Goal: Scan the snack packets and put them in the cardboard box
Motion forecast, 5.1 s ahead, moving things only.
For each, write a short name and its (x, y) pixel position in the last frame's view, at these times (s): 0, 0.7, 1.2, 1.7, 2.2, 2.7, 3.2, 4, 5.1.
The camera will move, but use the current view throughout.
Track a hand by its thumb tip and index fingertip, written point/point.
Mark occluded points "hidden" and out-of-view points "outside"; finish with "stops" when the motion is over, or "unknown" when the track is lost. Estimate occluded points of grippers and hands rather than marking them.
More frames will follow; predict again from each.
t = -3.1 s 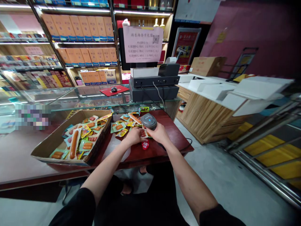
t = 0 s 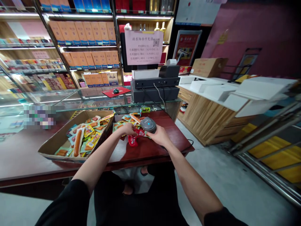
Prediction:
gray handheld barcode scanner: (148, 125) (140, 125) (132, 125) (144, 124) (156, 123) (164, 125) (139, 129) (129, 126) (164, 126)
red snack packet: (135, 136) (124, 119) (105, 116) (103, 121) (100, 126) stops
yellow-backed mini sausage packet: (155, 128) (155, 128) (155, 128) (155, 128) (154, 127) (154, 127) (123, 120) (106, 119) (84, 135)
left hand: (137, 132)/(135, 129) (125, 121)/(121, 119) (106, 117)/(101, 117) (109, 118)/(105, 117) (149, 125)/(146, 122) (153, 130)/(154, 126) (123, 119)/(118, 118) (101, 118)/(97, 119) (154, 140)/(155, 134)
right hand: (147, 132)/(147, 128) (139, 132)/(138, 127) (132, 132)/(131, 126) unknown

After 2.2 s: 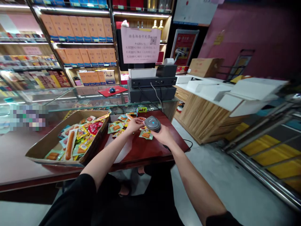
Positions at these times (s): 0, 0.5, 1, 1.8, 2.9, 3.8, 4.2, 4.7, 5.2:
gray handheld barcode scanner: (152, 124) (160, 125) (134, 130) (124, 128) (160, 127) (124, 127) (124, 129) (113, 128) (138, 125)
yellow-backed mini sausage packet: (150, 128) (150, 127) (118, 121) (100, 120) (76, 137) stops
green snack packet: (146, 134) (146, 134) (146, 134) (146, 134) (149, 136) (112, 122) (113, 122) (85, 135) (85, 135)
left hand: (145, 125)/(142, 123) (149, 131)/(151, 127) (117, 119)/(112, 119) (94, 119)/(90, 120) (150, 141)/(151, 135) (112, 123)/(109, 119) (110, 122)/(109, 119) (71, 117)/(67, 115) (121, 120)/(118, 118)
right hand: (151, 131)/(151, 126) (158, 132)/(158, 127) (133, 137)/(133, 134) (121, 135)/(122, 131) (158, 133)/(158, 130) (123, 134)/(122, 128) (122, 137)/(121, 130) (112, 136)/(111, 129) (136, 133)/(136, 127)

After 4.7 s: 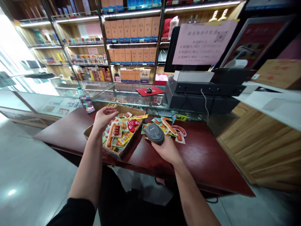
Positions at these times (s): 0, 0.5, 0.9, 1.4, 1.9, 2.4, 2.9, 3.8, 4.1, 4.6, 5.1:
gray handheld barcode scanner: (154, 133) (181, 138) (212, 147) (202, 145) (166, 129) (159, 128) (153, 129) (212, 146) (211, 148) (180, 146) (170, 145)
long sausage in yellow wrapper: (168, 126) (168, 126) (166, 122) (171, 131) (152, 126) (149, 128) (119, 122) stops
yellow snack packet: (180, 137) (180, 137) (180, 137) (180, 137) (180, 137) (180, 137) (180, 137) (181, 137) (182, 143) (154, 138) (154, 134)
left hand: (121, 113)/(117, 110) (161, 126)/(157, 123) (175, 135)/(178, 129) (171, 131)/(175, 130) (152, 117)/(151, 118) (150, 123)/(151, 120) (110, 105)/(106, 104) (187, 137)/(187, 132) (187, 148)/(185, 140) (157, 140)/(154, 136) (159, 133)/(154, 128)
right hand: (152, 141)/(151, 133) (178, 146)/(178, 139) (208, 153)/(207, 148) (199, 152)/(198, 146) (164, 138)/(162, 131) (157, 137)/(155, 131) (151, 137)/(150, 131) (208, 154)/(207, 147) (207, 155)/(206, 149) (179, 153)/(178, 146) (167, 153)/(166, 146)

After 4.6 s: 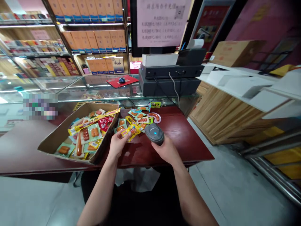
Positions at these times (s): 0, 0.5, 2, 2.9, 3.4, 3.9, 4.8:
gray handheld barcode scanner: (154, 134) (143, 136) (155, 132) (177, 133) (156, 136) (140, 143) (134, 140)
red-backed curved sausage packet: (155, 117) (155, 117) (155, 117) (154, 121) (138, 127) (132, 127) (74, 122)
left hand: (132, 133)/(129, 130) (132, 127)/(128, 122) (129, 122)/(126, 116) (158, 127)/(160, 124) (132, 125)/(131, 126) (122, 131)/(120, 130) (86, 116)/(85, 115)
right hand: (153, 142)/(152, 135) (141, 145)/(140, 138) (152, 140)/(153, 134) (175, 140)/(174, 135) (154, 144)/(154, 136) (140, 154)/(137, 147) (133, 150)/(133, 143)

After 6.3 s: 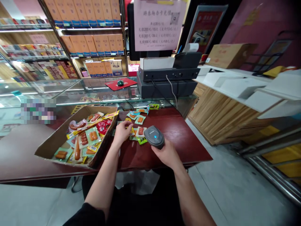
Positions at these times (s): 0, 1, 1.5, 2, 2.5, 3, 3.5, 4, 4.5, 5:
gray handheld barcode scanner: (154, 137) (141, 143) (137, 143) (126, 141) (161, 137) (174, 141) (161, 143) (144, 143) (129, 141) (149, 135)
yellow snack packet: (137, 132) (126, 130) (120, 133) hidden hidden hidden hidden hidden hidden hidden
lime green snack packet: (142, 141) (142, 141) (142, 141) (142, 141) (142, 139) (143, 138) (139, 130) (130, 127) (107, 126) (84, 126)
left hand: (134, 125)/(133, 124) (126, 130)/(121, 127) (119, 133)/(114, 131) (83, 123)/(78, 121) (140, 135)/(138, 130) (144, 138)/(145, 131) (139, 128)/(135, 128) (127, 127)/(124, 126) (84, 115)/(81, 114) (127, 116)/(123, 114)
right hand: (153, 145)/(151, 137) (141, 153)/(140, 144) (136, 153)/(135, 145) (127, 150)/(125, 141) (159, 146)/(159, 138) (172, 151)/(171, 143) (160, 152)/(159, 142) (145, 153)/(142, 143) (130, 150)/(128, 145) (149, 143)/(148, 136)

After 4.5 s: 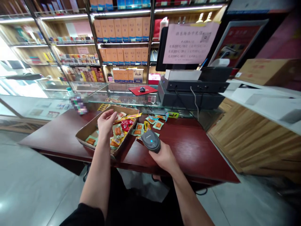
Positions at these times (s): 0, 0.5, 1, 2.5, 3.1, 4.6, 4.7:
gray handheld barcode scanner: (151, 141) (170, 139) (184, 139) (156, 142) (172, 139) (182, 157) (179, 157)
lime green snack packet: (130, 125) (112, 121) stops
small yellow-backed snack packet: (158, 125) (158, 125) (159, 125) (133, 114) hidden hidden hidden
blue snack packet: (151, 119) (151, 119) (151, 119) (151, 119) (151, 119) (162, 145) (161, 145)
left hand: (118, 112)/(115, 111) (150, 118)/(146, 116) (163, 129)/(160, 123) (127, 112)/(123, 110) (151, 115)/(146, 113) (159, 148)/(163, 144) (158, 148)/(162, 145)
right hand: (151, 149)/(150, 144) (169, 147)/(168, 141) (182, 146)/(182, 140) (155, 150)/(154, 143) (171, 147)/(170, 140) (181, 165)/(180, 157) (180, 167)/(178, 157)

